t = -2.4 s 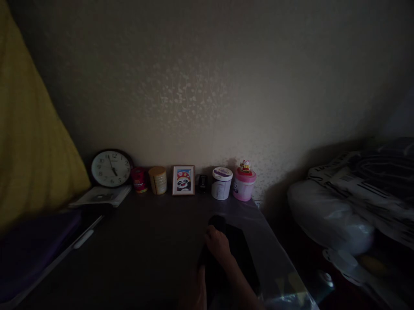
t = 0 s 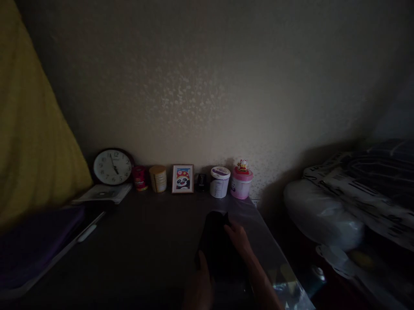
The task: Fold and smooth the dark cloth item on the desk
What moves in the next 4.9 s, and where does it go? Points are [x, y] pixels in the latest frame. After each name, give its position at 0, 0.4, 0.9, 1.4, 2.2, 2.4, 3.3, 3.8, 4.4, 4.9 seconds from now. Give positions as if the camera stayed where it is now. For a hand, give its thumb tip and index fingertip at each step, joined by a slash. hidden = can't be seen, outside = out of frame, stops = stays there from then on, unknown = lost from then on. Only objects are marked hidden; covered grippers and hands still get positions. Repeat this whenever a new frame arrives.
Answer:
left hand: [208, 275]/[201, 253] [212, 275]/[205, 264] [211, 279]/[203, 262] unknown
right hand: [226, 226]/[224, 225] [208, 228]/[208, 224] [206, 229]/[203, 234] [203, 245]/[198, 250] [229, 216]/[225, 215] [243, 225]/[239, 229] [227, 227]/[226, 226] [208, 228]/[209, 223] [204, 231]/[201, 227] [205, 231]/[200, 231]

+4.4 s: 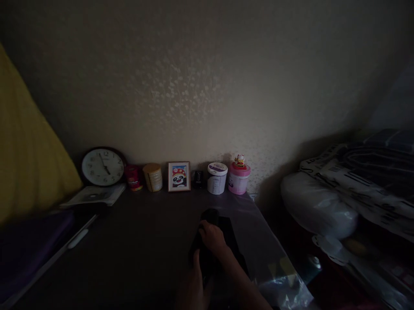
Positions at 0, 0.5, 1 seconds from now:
right hand: [202, 229]/[199, 225] [203, 229]/[198, 229] [203, 240]/[198, 243]

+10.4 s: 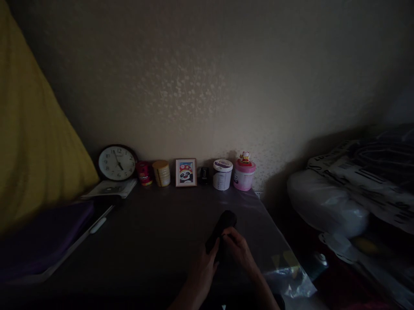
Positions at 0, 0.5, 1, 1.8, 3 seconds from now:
black cloth folding umbrella: [220, 237] [220, 238] [218, 243] [218, 246] [212, 240]
left hand: [213, 262]/[218, 239] [214, 263]/[211, 242] [206, 277]/[205, 246] [202, 273]/[205, 244] [192, 269]/[189, 238]
right hand: [226, 236]/[224, 238] [215, 231]/[212, 233] [236, 225]/[234, 227] [218, 232]/[212, 228] [254, 238]/[250, 235]

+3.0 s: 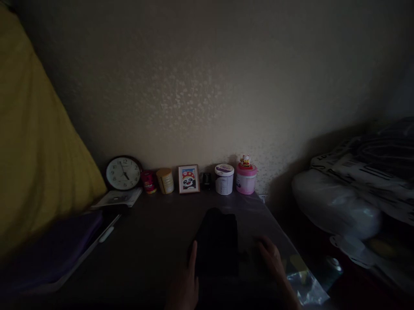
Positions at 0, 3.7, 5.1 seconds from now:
black cloth folding umbrella: [215, 245] [235, 244] [239, 247]
left hand: [196, 275]/[192, 244] [226, 274]/[221, 262] [219, 279]/[224, 250]
right hand: [258, 242]/[254, 239] [222, 218]/[218, 217] [240, 210]/[237, 209]

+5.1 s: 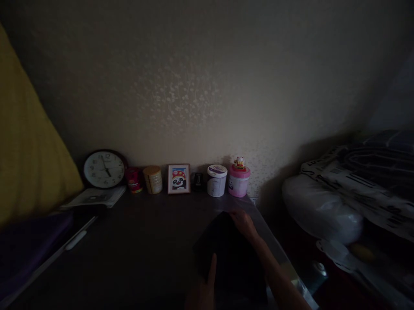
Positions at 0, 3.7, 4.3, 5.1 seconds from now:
right hand: [232, 213]/[229, 212] [230, 206]/[227, 209] [222, 219]/[220, 220] [252, 255]/[252, 250]

